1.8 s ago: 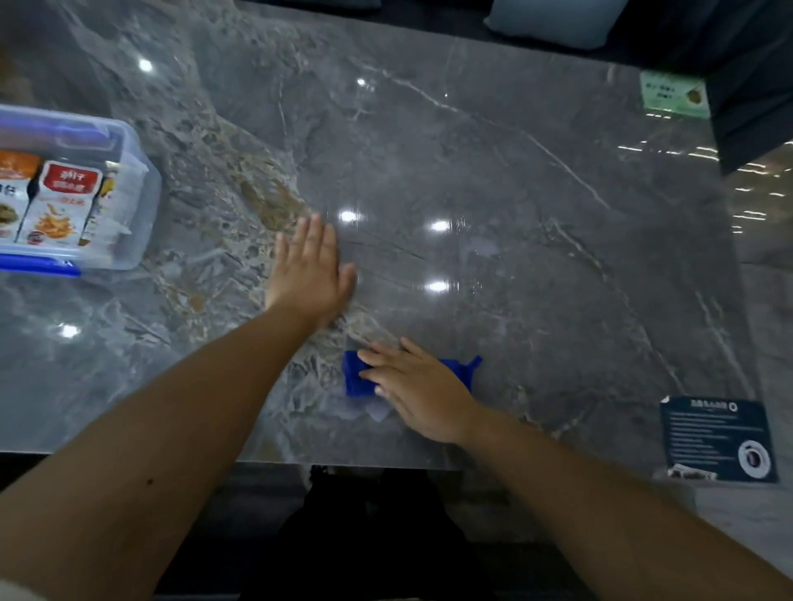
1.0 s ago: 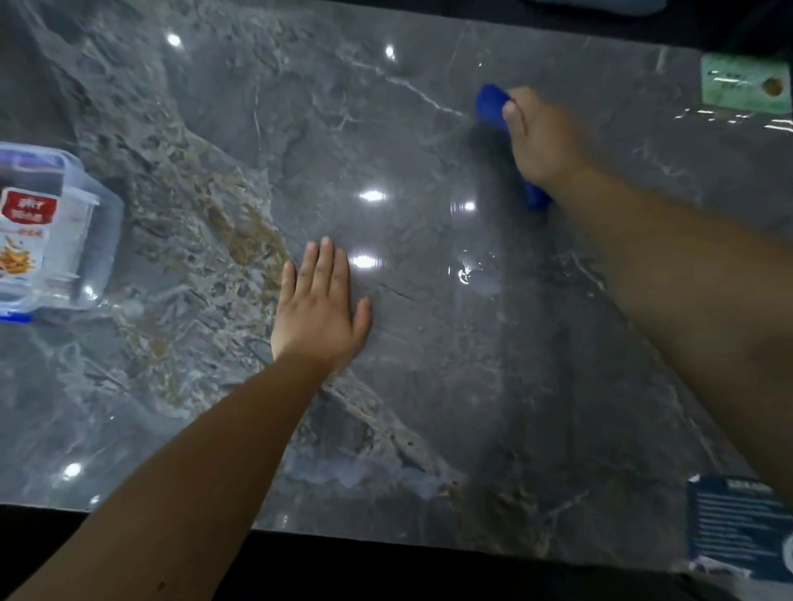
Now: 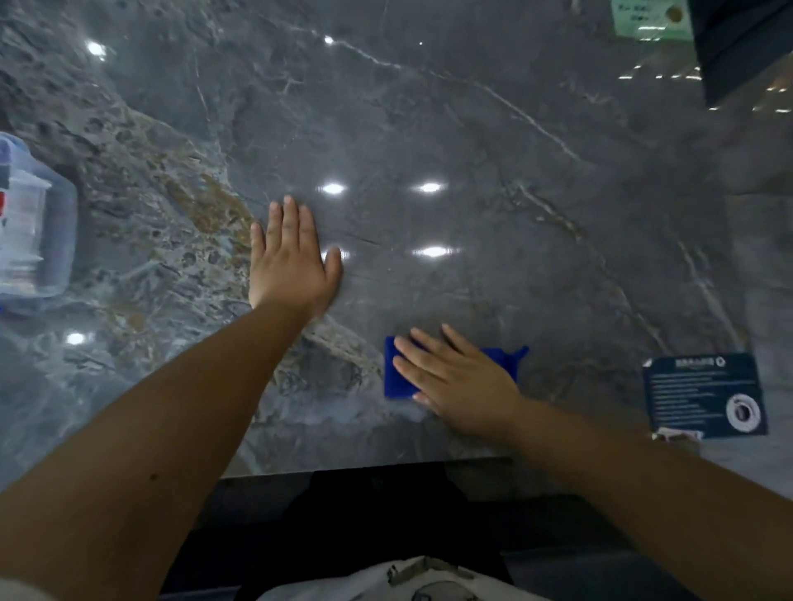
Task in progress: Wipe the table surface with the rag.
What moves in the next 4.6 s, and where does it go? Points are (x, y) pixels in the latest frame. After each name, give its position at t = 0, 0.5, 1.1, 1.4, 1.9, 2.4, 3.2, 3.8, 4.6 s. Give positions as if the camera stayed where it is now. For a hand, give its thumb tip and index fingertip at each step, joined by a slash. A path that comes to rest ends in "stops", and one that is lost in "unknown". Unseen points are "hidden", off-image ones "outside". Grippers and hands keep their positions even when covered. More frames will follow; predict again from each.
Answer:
blue rag: (449, 368) (479, 369) (524, 102) (521, 119) (526, 359) (553, 362) (632, 359) (526, 393) (325, 394)
left hand: (333, 245)/(297, 207) (413, 241)/(381, 199) (420, 244)/(388, 202) (419, 246)/(388, 203) (421, 243)/(391, 201) (458, 254)/(436, 213) (449, 265)/(430, 222) (128, 357)/(104, 315) outside
right hand: (417, 390)/(401, 354) (475, 327)/(459, 333) (520, 71)/(515, 72) (493, 129)/(489, 97) (488, 376)/(477, 336) (553, 319)/(539, 309) (653, 315)/(631, 337) (541, 355)/(543, 362) (293, 385)/(318, 344)

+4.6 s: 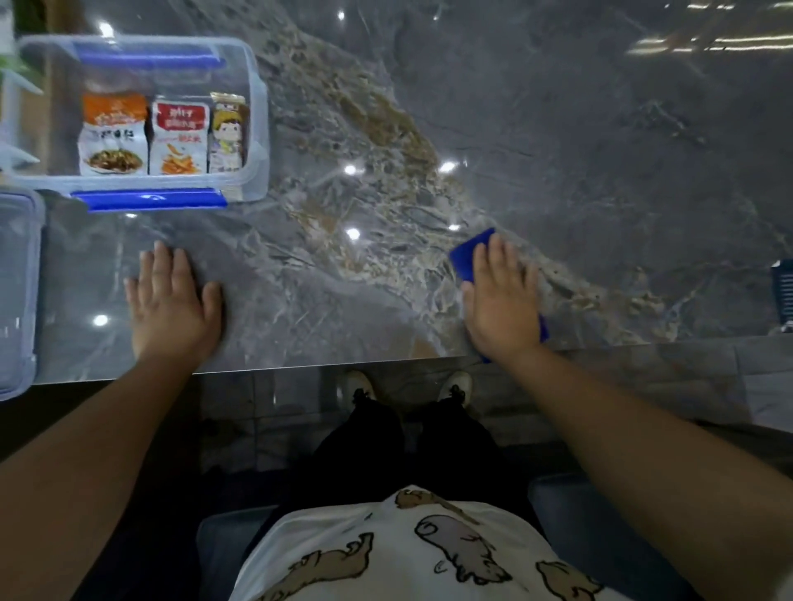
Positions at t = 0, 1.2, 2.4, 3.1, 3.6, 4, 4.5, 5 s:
blue rag: (496, 290) (357, 300) (600, 243) (191, 364) (338, 338) (599, 284) outside (790, 264)
left hand: (212, 283)/(175, 253) (211, 283)/(177, 250) (211, 285)/(175, 252) (76, 314)/(79, 288) (256, 249)/(276, 194) (582, 187)/(594, 204) outside (738, 255)/(742, 244)
right hand: (468, 281)/(482, 248) (335, 307)/(333, 265) (578, 223)/(601, 199) (145, 355)/(134, 347) (305, 312)/(269, 287) (639, 312)/(622, 308) outside outside

